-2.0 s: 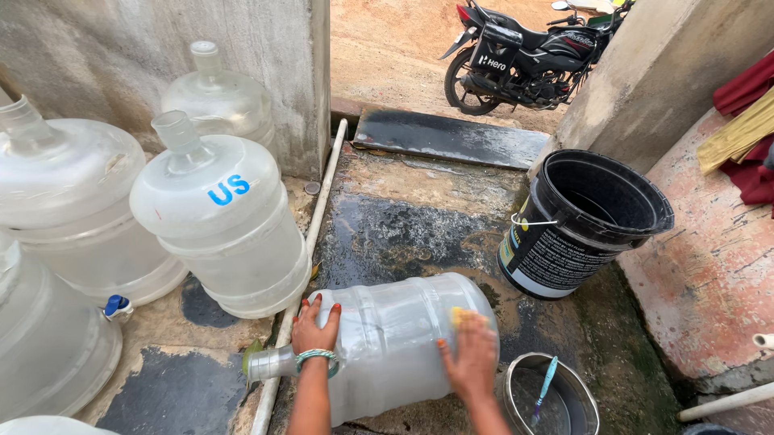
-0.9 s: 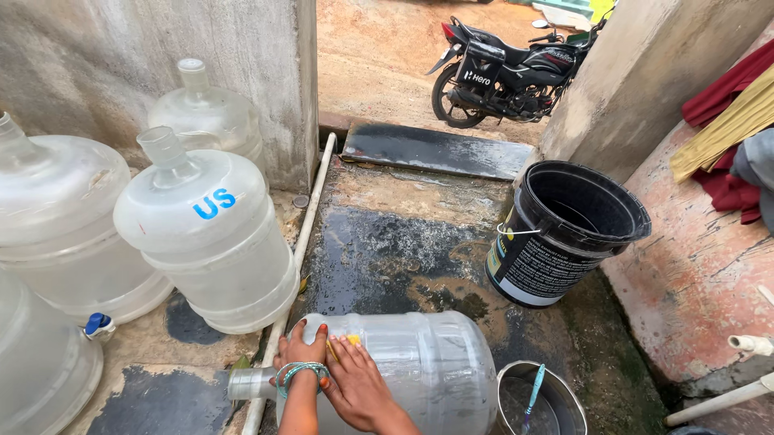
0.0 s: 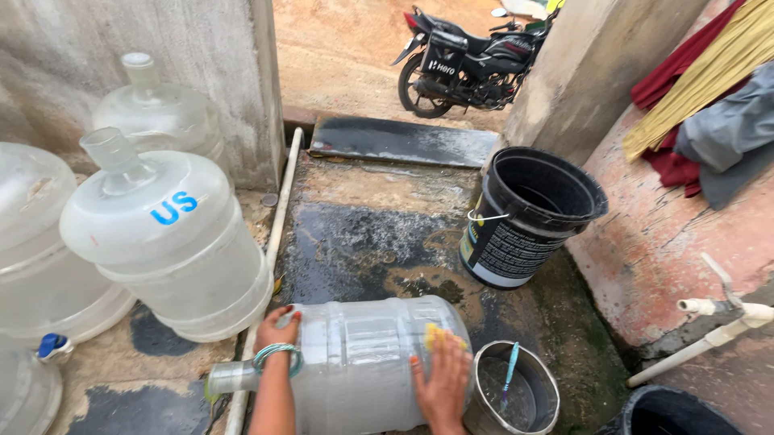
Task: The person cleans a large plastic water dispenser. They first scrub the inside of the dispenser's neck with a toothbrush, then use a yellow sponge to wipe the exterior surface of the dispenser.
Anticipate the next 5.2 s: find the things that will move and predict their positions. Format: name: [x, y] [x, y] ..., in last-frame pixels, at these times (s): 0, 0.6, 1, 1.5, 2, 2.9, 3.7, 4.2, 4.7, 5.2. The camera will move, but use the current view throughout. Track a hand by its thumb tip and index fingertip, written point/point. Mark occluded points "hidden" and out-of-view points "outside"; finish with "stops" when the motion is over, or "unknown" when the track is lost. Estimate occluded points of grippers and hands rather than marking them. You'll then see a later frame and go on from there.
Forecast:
large clear plastic water jug: [360, 365] [356, 358] [365, 356] [363, 357] [364, 354] [368, 359] [363, 357] [364, 361] [361, 357] [362, 348]
yellow sponge: [440, 337] [459, 315] [323, 334] [338, 341] [354, 330] [381, 312] [475, 330] [474, 326] [363, 343] [475, 363]
left hand: [297, 307]/[282, 302] [290, 325]/[254, 338] [293, 317]/[263, 324] [295, 311]/[270, 313] [277, 325]/[255, 335] [308, 321]/[275, 312] [261, 331]/[250, 328] [304, 323]/[267, 317] [301, 317]/[270, 311] [263, 341]/[257, 351]
right hand: [411, 360]/[436, 334] [432, 320]/[464, 314] [308, 368]/[312, 330] [315, 383]/[330, 345] [445, 344]/[468, 350] [363, 328]/[378, 303] [448, 342]/[478, 332] [442, 322]/[475, 326] [344, 384]/[362, 341] [427, 394]/[468, 355]

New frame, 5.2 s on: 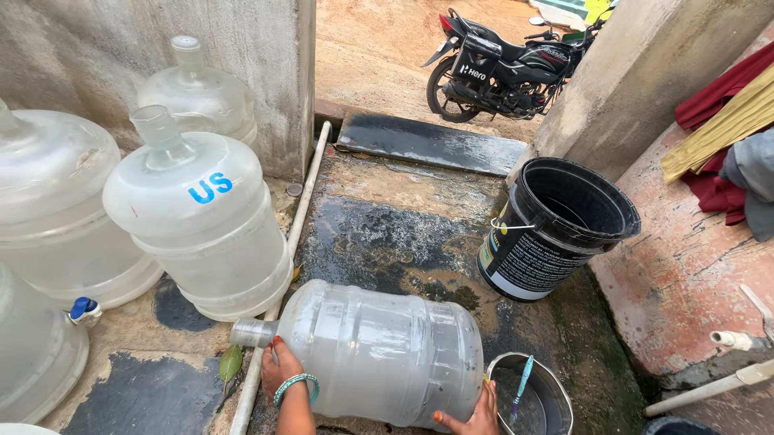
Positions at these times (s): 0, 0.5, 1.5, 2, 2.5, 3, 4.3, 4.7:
yellow sponge: [486, 381] [496, 373] [474, 331] [468, 344] [478, 339] [343, 343] hidden [343, 363]
left hand: [276, 336]/[269, 345] [305, 311]/[280, 339] [319, 307]/[295, 305] [291, 307]/[282, 297] [308, 325]/[277, 314] [312, 320]/[285, 309] [314, 324]/[276, 313] [318, 318]/[287, 306]
right hand: [434, 407]/[479, 371] [459, 385]/[486, 371] [461, 332]/[475, 328] [449, 357]/[466, 340] [467, 330]/[483, 335] [323, 394]/[339, 345] [462, 344]/[485, 351] [331, 393]/[340, 361]

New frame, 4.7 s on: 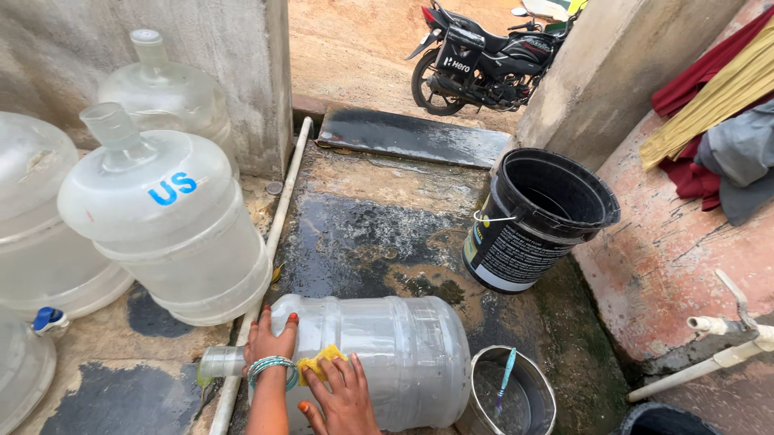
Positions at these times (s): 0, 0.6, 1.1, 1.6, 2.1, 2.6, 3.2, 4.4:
yellow sponge: [322, 364] [324, 384] [307, 345] [310, 329] [333, 358] [434, 360] [385, 305] [470, 391]
left hand: [297, 318]/[265, 306] [300, 313]/[278, 301] [265, 308]/[277, 308] [252, 302]/[271, 313] [291, 318]/[267, 313] [279, 316]/[270, 308] stops
right hand: [310, 395]/[319, 362] [318, 418]/[317, 387] [299, 377]/[297, 355] [312, 359]/[307, 335] [315, 407]/[321, 372] [399, 384]/[430, 356] [361, 312]/[392, 300] [451, 395]/[478, 385]

